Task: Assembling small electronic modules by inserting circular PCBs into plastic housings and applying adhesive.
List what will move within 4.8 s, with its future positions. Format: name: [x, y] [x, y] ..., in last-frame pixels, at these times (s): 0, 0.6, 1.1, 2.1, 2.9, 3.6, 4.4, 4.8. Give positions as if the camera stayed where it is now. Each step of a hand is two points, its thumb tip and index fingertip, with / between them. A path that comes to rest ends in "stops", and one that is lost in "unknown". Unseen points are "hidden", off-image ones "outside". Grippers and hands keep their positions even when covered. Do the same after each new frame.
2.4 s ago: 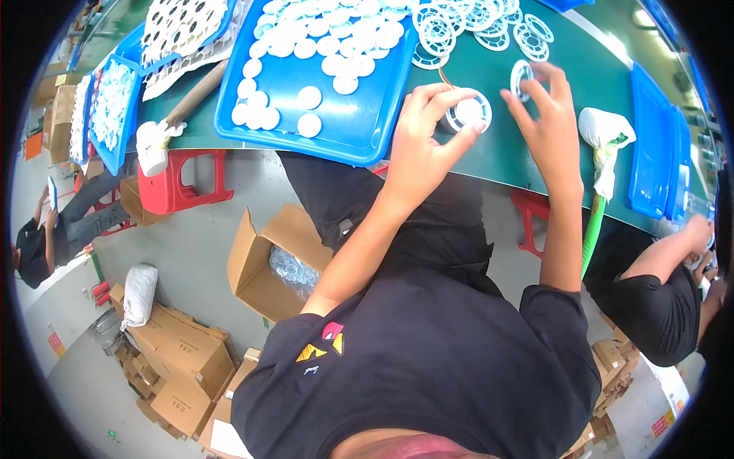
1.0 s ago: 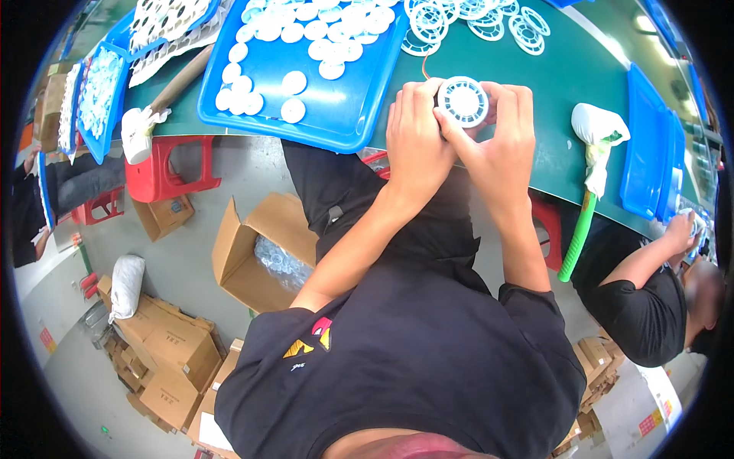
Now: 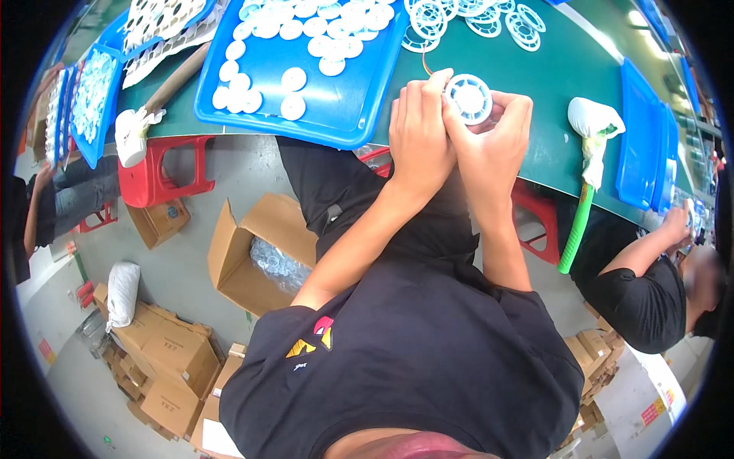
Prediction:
cloth-wrapped mallet with green handle: [594, 146] [597, 140] [542, 149] [563, 119] [540, 111] [504, 110] [596, 118] [596, 118]
round pale blue housing with wire: [467, 100] [464, 100] [457, 99] [471, 97] [507, 98] [536, 100] hidden hidden
white slotted plastic ring: [468, 99] [465, 98] [460, 98] [474, 95] [510, 96] [539, 99] hidden hidden
left hand: [462, 109]/[446, 73] [483, 124]/[453, 79] [477, 128]/[453, 74] [489, 129]/[446, 53] [481, 127]/[451, 54] [429, 181]/[424, 141] [467, 120]/[466, 102] [466, 123]/[465, 105]
right hand: [440, 103]/[491, 98] [585, 136]/[611, 143] [534, 156]/[522, 170] [576, 113]/[546, 121] [518, 128]/[557, 110] [498, 132]/[518, 113] outside outside

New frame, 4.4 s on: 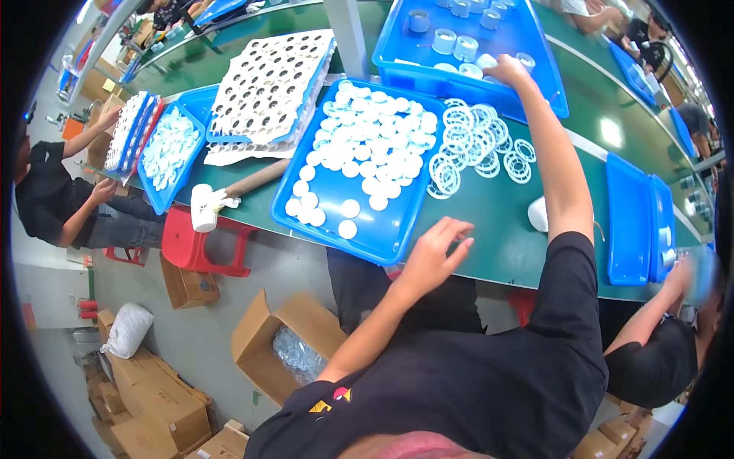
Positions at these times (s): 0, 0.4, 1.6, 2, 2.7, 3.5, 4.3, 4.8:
round pale blue housing with wire: hidden hidden [468, 66] [480, 51] [484, 196] [499, 189] stops
round pale blue housing with wire: hidden hidden hidden hidden [473, 44] [484, 231] stops
round pale blue housing with wire: hidden hidden hidden hidden hidden [461, 115] [449, 211] [464, 203]
round pale blue housing with wire: hidden hidden hidden hidden hidden [501, 62] [496, 52] [515, 252]
left hand: [471, 243]/[471, 229] [470, 246]/[469, 232] [469, 246]/[471, 233] [449, 215]/[472, 203] [489, 219]/[488, 177] [464, 207]/[367, 119] [460, 230]/[433, 199] [470, 236]/[449, 188]
right hand: [481, 73]/[497, 65] [496, 76]/[499, 56] [472, 62]/[475, 56] [494, 56]/[493, 44] [473, 45]/[473, 40] [465, 109]/[450, 97] [485, 63]/[502, 43] [507, 267]/[527, 231]

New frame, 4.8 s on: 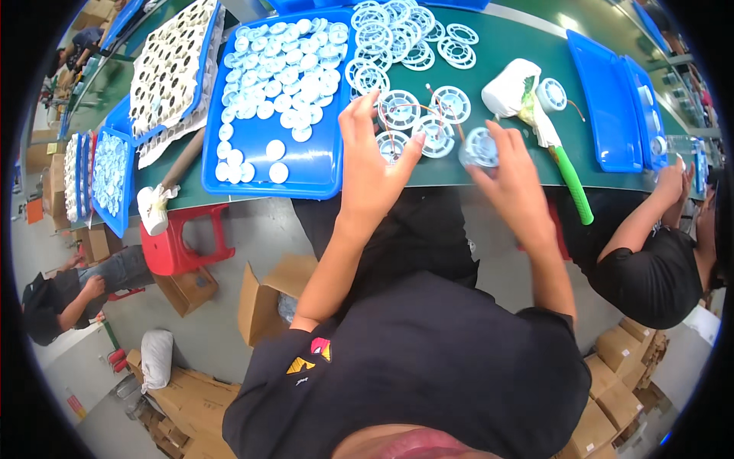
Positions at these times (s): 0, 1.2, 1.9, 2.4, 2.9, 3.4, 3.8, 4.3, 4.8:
round pale blue housing with wire: [479, 149] [462, 108] stops
round pale blue housing with wire: [391, 148] [395, 165] [410, 161] stops
small white disc: hidden [326, 113] [428, 158] [415, 168] [415, 166] [417, 164] [420, 166] [415, 166] [414, 165]
white slotted plastic ring: hidden hidden [450, 54] [450, 54] [461, 50] [493, 52] [407, 163] stops
left hand: [418, 142]/[376, 94] [413, 177]/[388, 133] [414, 192]/[403, 147] [421, 181]/[415, 138] [425, 187]/[406, 143] [428, 183]/[401, 145] [416, 188]/[401, 145] stops
right hand: [475, 168]/[488, 123] [340, 125]/[325, 102] [433, 156]/[422, 146] [422, 167]/[419, 152] [468, 61]/[461, 46] [497, 77]/[502, 63] [425, 188]/[404, 148] stops

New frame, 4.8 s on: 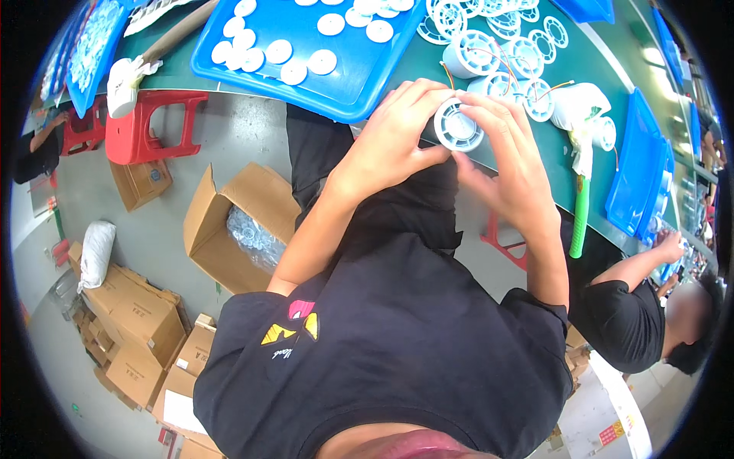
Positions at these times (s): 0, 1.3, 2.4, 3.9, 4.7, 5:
cloth-wrapped mallet with green handle: [581, 133] [581, 133] [597, 149] [589, 215] [612, 192] [619, 174]
round pale blue housing with wire: [459, 125] [459, 127] [454, 124] [558, 152] [562, 161] [564, 156]
small white disc: [460, 125] [458, 125] [456, 124] [563, 153] [567, 162] [570, 158]
white slotted plastic ring: [459, 124] [459, 125] [456, 123] [562, 152] [567, 161] [570, 158]
left hand: [445, 148]/[455, 98] [456, 151]/[444, 90] [458, 156]/[457, 97] [554, 176]/[571, 124] [556, 182]/[573, 127] [558, 175]/[574, 121]
right hand: [462, 155]/[463, 106] [460, 155]/[465, 106] [588, 158]/[601, 151] [601, 221]/[575, 228] [635, 199]/[612, 209] [635, 179]/[618, 184]

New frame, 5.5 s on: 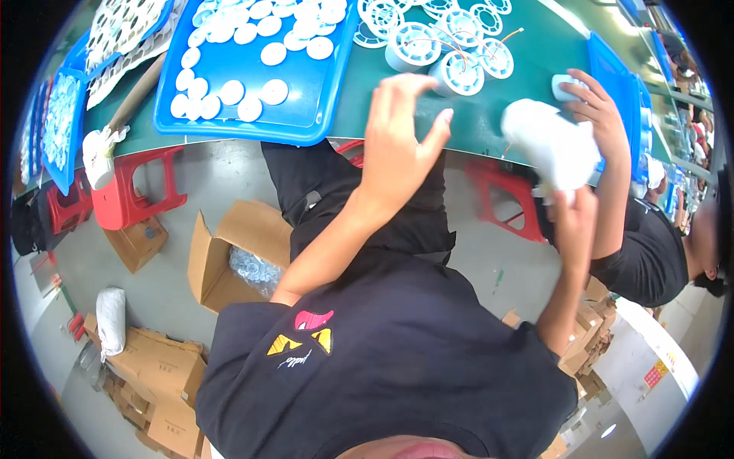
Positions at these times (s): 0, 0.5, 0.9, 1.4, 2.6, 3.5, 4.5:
cloth-wrapped mallet with green handle: [559, 166] [519, 118] [519, 104] stops
round pale blue housing with wire: [460, 73] [432, 105] [422, 119] [429, 127] [419, 117] [423, 123] [429, 116]
white slotted plastic ring: [485, 20] [485, 20] [485, 20] [471, 15] [428, 105] hidden hidden
left hand: [448, 124]/[429, 83] [447, 123]/[426, 73] [435, 134]/[414, 85] [434, 149]/[430, 100] [420, 142]/[412, 89] [436, 137]/[416, 88] [440, 135]/[420, 78]
right hand: [545, 174]/[548, 156] [503, 133]/[525, 112] [441, 83]/[441, 75] [479, 27]/[479, 18] [428, 130]/[430, 76] [292, 65]/[295, 39] [307, 70]/[302, 49]

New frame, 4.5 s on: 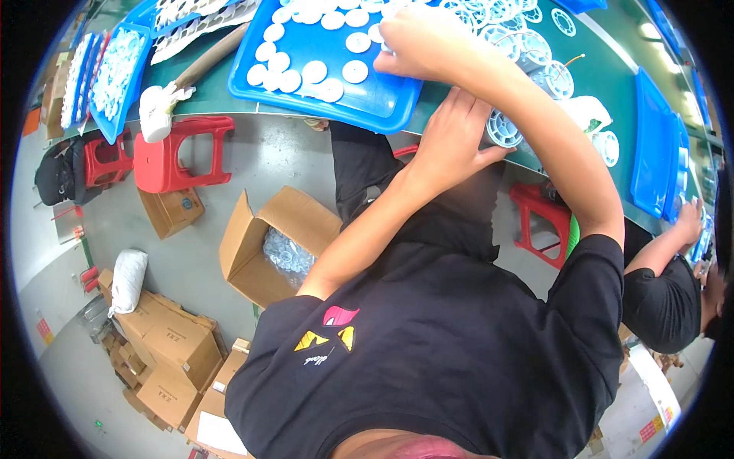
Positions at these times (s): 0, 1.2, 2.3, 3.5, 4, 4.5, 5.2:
cloth-wrapped mallet with green handle: [587, 122] [587, 122] [587, 122] [587, 122] [587, 122] [606, 163] [604, 153]
round pale blue housing with wire: [502, 127] [497, 127] [500, 118] [499, 127] [505, 126] [487, 118] [485, 113]
white slotted plastic ring: hidden [534, 151] [528, 132] [497, 127] [503, 125] [484, 115] [481, 112]
small white disc: [387, 48] [501, 124] hidden [501, 127] [503, 125] [488, 117] [487, 114]
left hand: [507, 149]/[498, 91] [501, 147]/[498, 94] [518, 146]/[508, 132] [490, 149]/[494, 90] [514, 148]/[495, 94] [498, 136]/[492, 89] [497, 135]/[490, 87]
right hand: [393, 64]/[389, 44] [512, 120]/[514, 118] [542, 124]/[542, 94] [498, 152]/[508, 103] [507, 150]/[515, 103] [566, 160]/[608, 161] [569, 154]/[584, 149]

